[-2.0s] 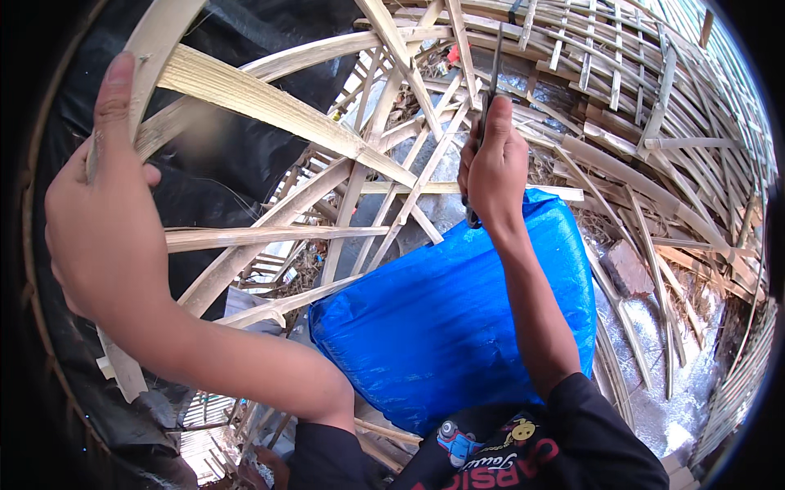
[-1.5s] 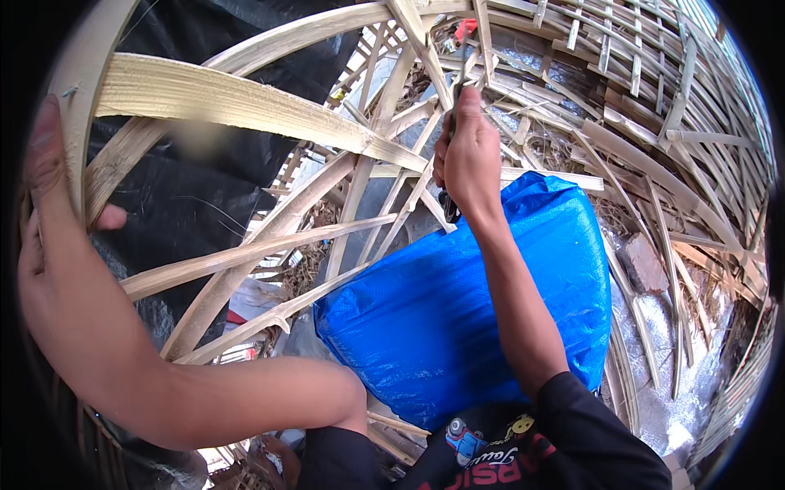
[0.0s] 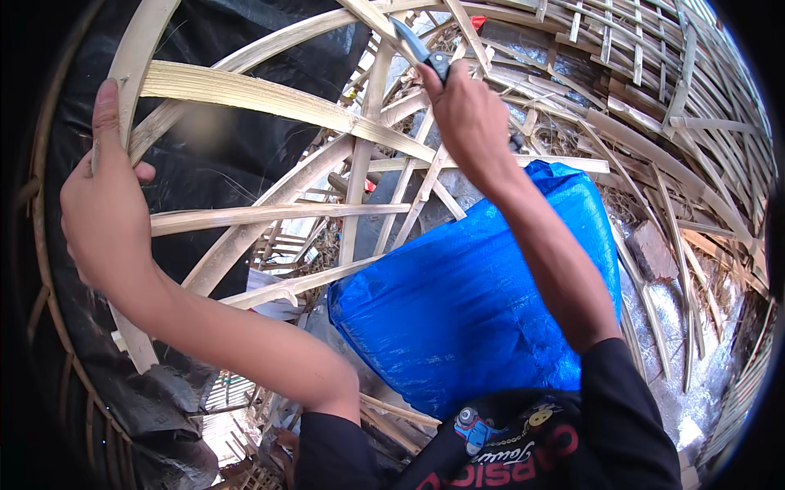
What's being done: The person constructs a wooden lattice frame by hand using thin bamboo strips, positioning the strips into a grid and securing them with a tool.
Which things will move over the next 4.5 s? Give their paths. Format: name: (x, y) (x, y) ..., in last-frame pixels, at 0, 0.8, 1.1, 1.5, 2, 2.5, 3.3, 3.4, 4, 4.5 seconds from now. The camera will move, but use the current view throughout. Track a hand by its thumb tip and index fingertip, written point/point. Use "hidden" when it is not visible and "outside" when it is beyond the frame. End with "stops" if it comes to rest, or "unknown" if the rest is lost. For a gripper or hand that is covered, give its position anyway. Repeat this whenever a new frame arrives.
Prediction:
bamboo lattice frame: (319, 113) (324, 114) (335, 115) (336, 120) (331, 137) (314, 130) (318, 130) (319, 127) (322, 124) (326, 132)
black multi-tool with knife blade and hammer head: (454, 83) (480, 86) (466, 109) (439, 93) (450, 117) (432, 119) (504, 78) (499, 75) (521, 72) (464, 72)
left hand: (126, 83)/(124, 164) (120, 85)/(123, 163) (118, 78)/(120, 162) (107, 97)/(119, 175) (95, 154)/(133, 232) (102, 127)/(145, 228) (117, 105)/(120, 177) (116, 116)/(121, 184) (115, 114)/(124, 179) (99, 142)/(140, 224)
right hand: (424, 67)/(452, 91) (452, 67)/(475, 94) (452, 65)/(448, 111) (438, 75)/(448, 106) (471, 82)/(445, 136) (448, 84)/(428, 129) (482, 41)/(499, 83) (497, 36)/(492, 93) (489, 47)/(511, 79) (416, 54)/(431, 56)

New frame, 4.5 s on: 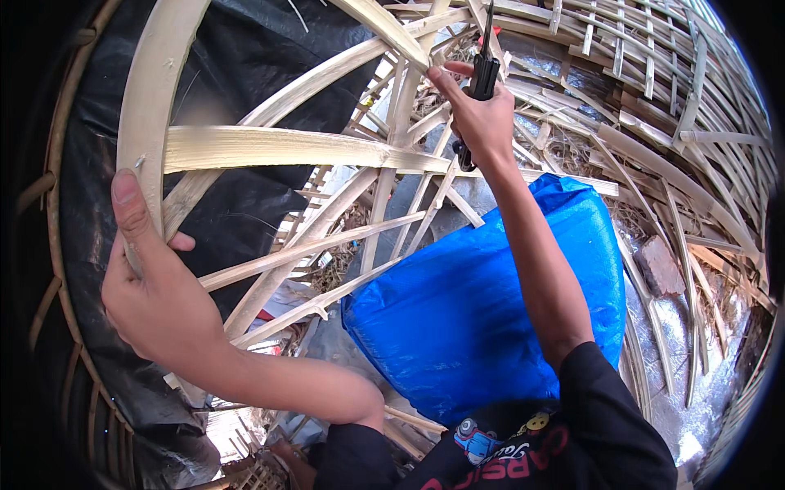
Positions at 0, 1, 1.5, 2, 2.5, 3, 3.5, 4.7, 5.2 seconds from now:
bamboo lattice frame: (348, 151) (364, 157) (371, 160) (370, 168) (376, 153) (371, 150) (354, 139) (358, 144) (349, 145)
black multi-tool with knife blade and hammer head: (480, 88) (481, 148) (468, 135) (483, 145) (466, 119) (479, 108) (484, 91) (436, 116) (436, 107)
left hand: (133, 154)/(168, 228) (134, 163)/(175, 227) (142, 146)/(181, 229) (143, 170)/(173, 219) (139, 142)/(176, 225) (135, 152)/(168, 231) (132, 138)/(163, 220) (132, 142)/(167, 219) (134, 152)/(164, 219)
right hand: (433, 71)/(447, 72) (482, 72)/(484, 88) (476, 92)/(467, 143) (500, 106)/(482, 151) (463, 94)/(463, 133) (485, 78)/(473, 127) (452, 77)/(483, 110) (433, 95)/(425, 141) (428, 94)/(441, 130)

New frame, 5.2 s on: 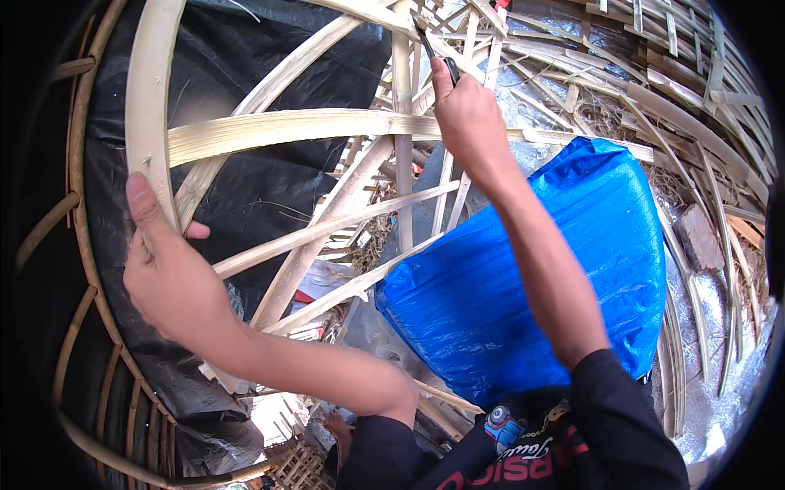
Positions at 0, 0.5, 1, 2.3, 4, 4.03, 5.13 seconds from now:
bamboo lattice frame: (356, 122) (364, 115) (367, 115) (375, 116) (357, 116) (357, 116) (353, 127)
black multi-tool with knife blade and hammer head: (450, 76) (445, 66) (447, 86) (475, 80) (482, 66) (476, 67) (501, 92)
left hand: (136, 162)/(180, 219) (134, 139)/(177, 213) (133, 148)/(182, 224) (131, 144)/(176, 221) (137, 142)/(175, 209) (135, 140)/(171, 208) (131, 172)/(154, 206)
right hand: (439, 63)/(460, 99) (440, 46)/(450, 91) (443, 45)/(436, 93) (464, 64)/(473, 100) (455, 51)/(491, 96) (454, 53)/(486, 99) (485, 74)/(505, 105)

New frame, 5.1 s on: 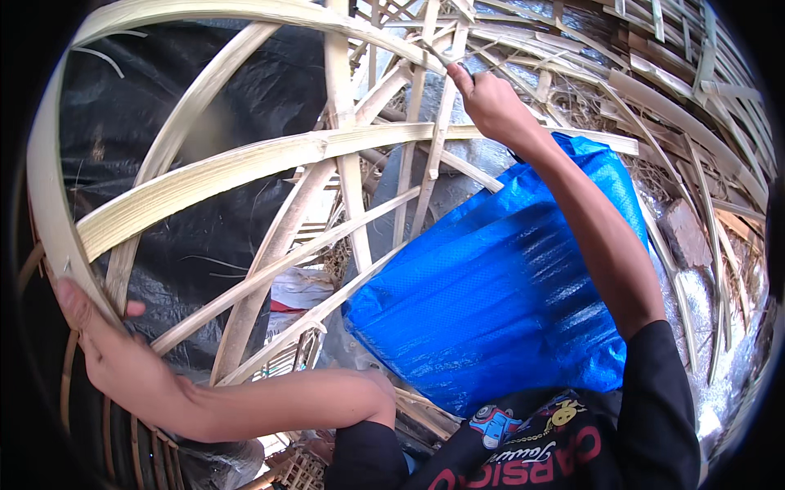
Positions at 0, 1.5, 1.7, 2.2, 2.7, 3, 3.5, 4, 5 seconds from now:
bamboo lattice frame: (292, 149) (286, 149) (287, 150) (280, 153) (277, 161) (285, 156) (283, 154) (285, 153) (289, 150)
black multi-tool with knife blade and hammer head: (470, 83) (456, 73) (457, 80) (460, 83) (473, 104) (488, 100) (500, 79) (506, 67) (522, 53)
left hand: (63, 268)/(100, 278) (60, 266)/(89, 274) (62, 267)/(91, 278) (63, 260)/(98, 277) (66, 262)/(93, 276) (67, 263)/(100, 274) (76, 256)/(123, 280) unknown
right hand: (450, 65)/(474, 97) (434, 64)/(458, 95) (438, 62)/(454, 94) (445, 73)/(463, 111) (460, 77)/(471, 120) (460, 68)/(483, 111) (471, 68)/(513, 102) (481, 69)/(513, 75) (499, 62)/(526, 57)

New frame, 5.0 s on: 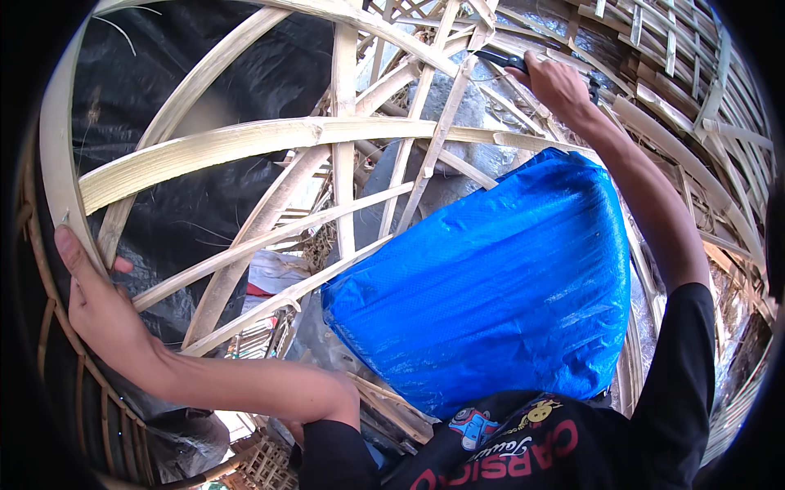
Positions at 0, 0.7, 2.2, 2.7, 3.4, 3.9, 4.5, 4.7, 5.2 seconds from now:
black multi-tool with knife blade and hammer head: (527, 66) (590, 61) (476, 113) (477, 117) (478, 122) (480, 115) (482, 106) stops
left hand: (63, 221)/(114, 260) (68, 232)/(121, 268) (57, 219)/(103, 260) (56, 214)/(100, 260) (58, 223)/(94, 250) (59, 224)/(96, 250) (58, 226)/(90, 249) (58, 229)/(88, 251) (53, 226)/(84, 247)
right hand: (503, 72)/(531, 71) (568, 40)/(587, 68) (471, 79)/(470, 105) (469, 84)/(472, 109) (470, 86)/(469, 114) (475, 76)/(469, 108) (472, 74)/(466, 95) stops

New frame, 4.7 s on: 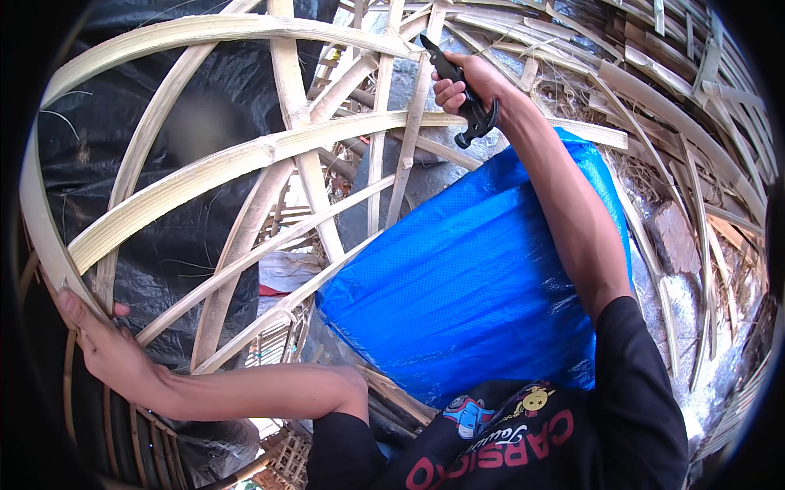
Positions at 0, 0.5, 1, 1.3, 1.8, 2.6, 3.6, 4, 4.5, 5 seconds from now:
black multi-tool with knife blade and hammer head: (456, 85) (454, 84) (447, 89) (443, 90) (443, 92) (463, 85) (443, 55) (446, 56) (460, 51) (475, 51)
left hand: (66, 284)/(96, 291) (61, 284)/(92, 288) (59, 282)/(90, 287) (61, 283)/(85, 290) (63, 288)/(85, 288) (61, 287)/(87, 288) (61, 287)/(100, 295) (60, 290)/(102, 300) (55, 286)/(108, 305) (54, 290)/(111, 307)
right hand: (444, 54)/(437, 73) (442, 54)/(436, 75) (440, 59)/(431, 79) (441, 59)/(430, 80) (434, 57)/(432, 88) (442, 49)/(444, 75) (410, 55)/(420, 59) (415, 56)/(421, 61) (433, 45)/(434, 53) (453, 45)/(451, 64)

